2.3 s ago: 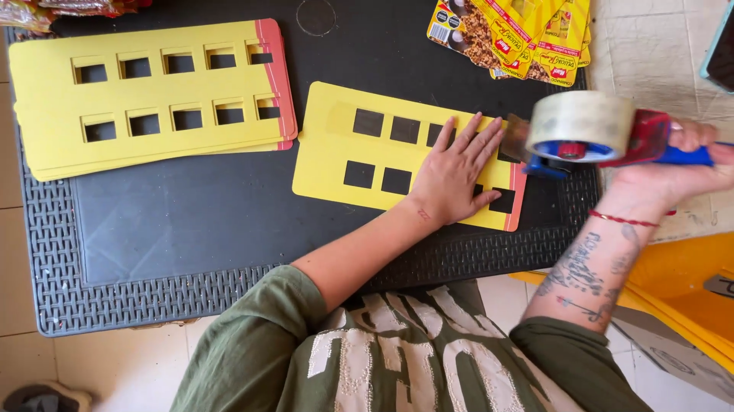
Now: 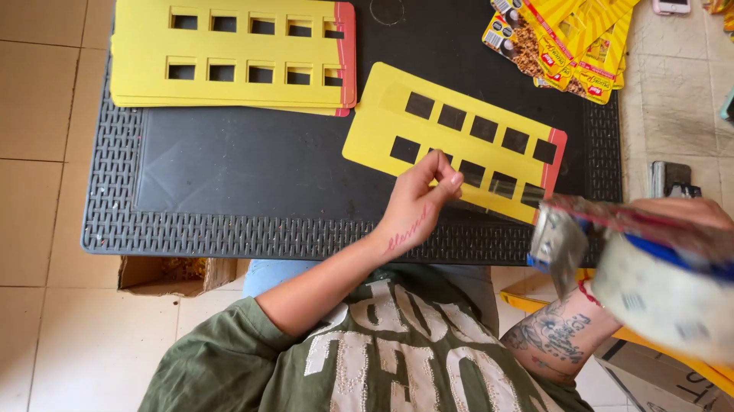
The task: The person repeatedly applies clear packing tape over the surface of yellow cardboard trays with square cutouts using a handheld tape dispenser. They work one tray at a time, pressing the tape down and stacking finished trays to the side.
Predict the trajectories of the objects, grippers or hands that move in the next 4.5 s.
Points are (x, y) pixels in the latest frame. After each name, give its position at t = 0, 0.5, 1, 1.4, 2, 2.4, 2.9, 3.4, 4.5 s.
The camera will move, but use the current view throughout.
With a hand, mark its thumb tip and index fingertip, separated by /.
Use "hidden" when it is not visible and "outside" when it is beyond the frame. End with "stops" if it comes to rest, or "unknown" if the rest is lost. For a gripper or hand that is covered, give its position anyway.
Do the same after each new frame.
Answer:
red and blue tape dispenser: hidden hidden (641, 229) (618, 209) (603, 208) (599, 201) (599, 197) (597, 196) (611, 200)
left hand: (461, 173)/(453, 188) (430, 166)/(429, 180) (372, 125)/(362, 135) (371, 131)/(364, 136) (377, 131)/(370, 134) (375, 132)/(367, 133) (370, 133)/(378, 107) (510, 228)/(527, 182) (524, 253)/(524, 183)

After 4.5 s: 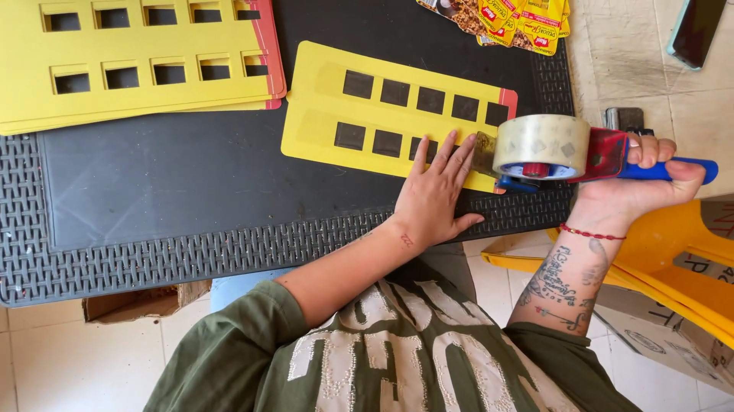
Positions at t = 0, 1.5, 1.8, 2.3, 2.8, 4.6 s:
red and blue tape dispenser: (568, 152) (624, 201) (540, 149) (525, 142) stops
yellow cardboard tray with square cutouts: (401, 117) (417, 139) (409, 107) (389, 163) (382, 167) outside
yellow cardboard tray with square cutouts: (132, 48) (132, 48) (132, 48) (132, 48) (132, 48) (115, 52)
left hand: (487, 220)/(478, 148) (440, 113)/(432, 93) (389, 101)/(343, 101) (372, 186)/(308, 196) (332, 192)/(275, 207) (292, 130)/(219, 56)
right hand: (671, 161)/(663, 167) outside/(721, 104) (551, 32)/(558, 28) (524, 78)/(601, 4) (685, 184)/outside outside

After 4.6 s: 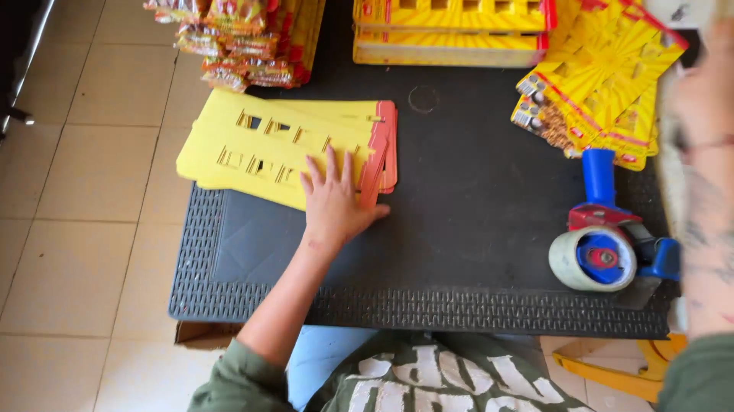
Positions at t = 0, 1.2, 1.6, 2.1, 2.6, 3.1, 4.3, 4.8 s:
red and blue tape dispenser: (602, 238) outside outside outside (703, 281) (636, 237) (696, 246) (690, 237)
yellow cardboard tray with square cutouts: (281, 147) (447, 215) (509, 266) (529, 287) (494, 243) stops
left hand: (388, 209)/(346, 152) (464, 303)/(510, 261) (586, 312)/(587, 271) (571, 301)/(558, 247) (514, 244)/(536, 222) (544, 258)/(553, 259) (436, 197)/(442, 201) (440, 208)/(435, 171)
right hand: (670, 61)/(707, 14) outside outside (733, 253)/outside (699, 239)/(725, 225) outside outside unknown

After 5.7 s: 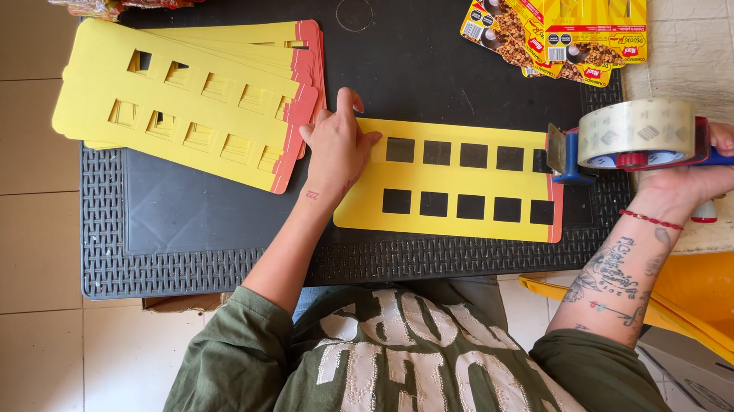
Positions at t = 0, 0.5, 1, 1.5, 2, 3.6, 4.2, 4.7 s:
red and blue tape dispenser: (637, 143) (629, 141) (626, 142) (628, 146) (629, 151) (699, 215) (654, 195) (638, 186)
left hand: (373, 137)/(358, 115) (355, 132)/(341, 110) (533, 213)/(530, 144) (494, 201)/(486, 133) (493, 204)/(485, 135) (360, 186)/(357, 197) (362, 178)/(360, 185) (371, 182)/(366, 181)
right hand: outside outside outside/(733, 153) outside outside/(732, 95) outside outside outside

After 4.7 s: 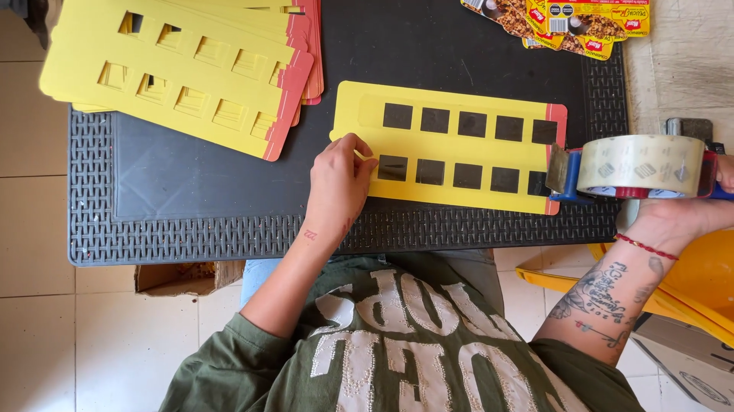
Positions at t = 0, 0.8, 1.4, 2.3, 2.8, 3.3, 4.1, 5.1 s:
red and blue tape dispenser: (637, 172) (628, 171) (625, 170) (645, 183) (680, 158) (722, 128) (489, 164) (489, 164)
yellow cardboard tray with square cutouts: (450, 147) (450, 147) (450, 146) (445, 147) (444, 154) (451, 131) (389, 116) (487, 148)
left hand: (368, 161)/(363, 160) (373, 170)/(352, 133) (392, 178)/(409, 158) (490, 233)/(490, 161) (471, 169)/(456, 89) (456, 119)/(430, 92) (308, 151)/(236, 162) outside/(490, 18)
right hand: outside outside/(727, 189) outside/(730, 186) outside unknown

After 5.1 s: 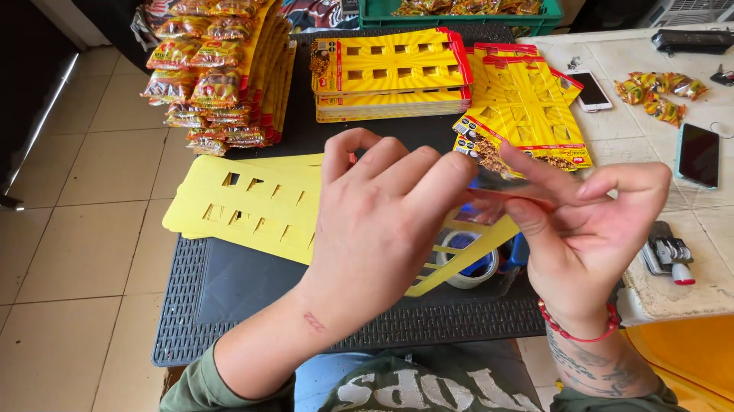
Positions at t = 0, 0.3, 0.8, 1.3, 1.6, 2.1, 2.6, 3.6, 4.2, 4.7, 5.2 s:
yellow cardboard tray with square cutouts: (464, 235) (472, 218) (474, 221) (475, 227) (474, 223) (484, 221) (485, 222) (484, 229) (486, 231) (482, 108) (527, 112)
left hand: (463, 173)/(448, 188) (462, 168)/(465, 176) (451, 172)/(498, 141) (458, 180)/(496, 146) (461, 177)/(494, 140) (465, 179)/(496, 147) (483, 177)/(493, 141) (495, 184)/(476, 156) (494, 202)/(467, 192) (418, 86)/(403, 114) (366, 237)/(321, 176)
right hand: (517, 200)/(591, 201) (523, 185)/(545, 149) (524, 184)/(535, 155) (510, 190)/(524, 158) (509, 182)/(517, 164) (517, 167)/(527, 162) (514, 165)/(523, 164) (523, 202)/(535, 180) (503, 184)/(512, 193) (615, 243)/(652, 97) unknown

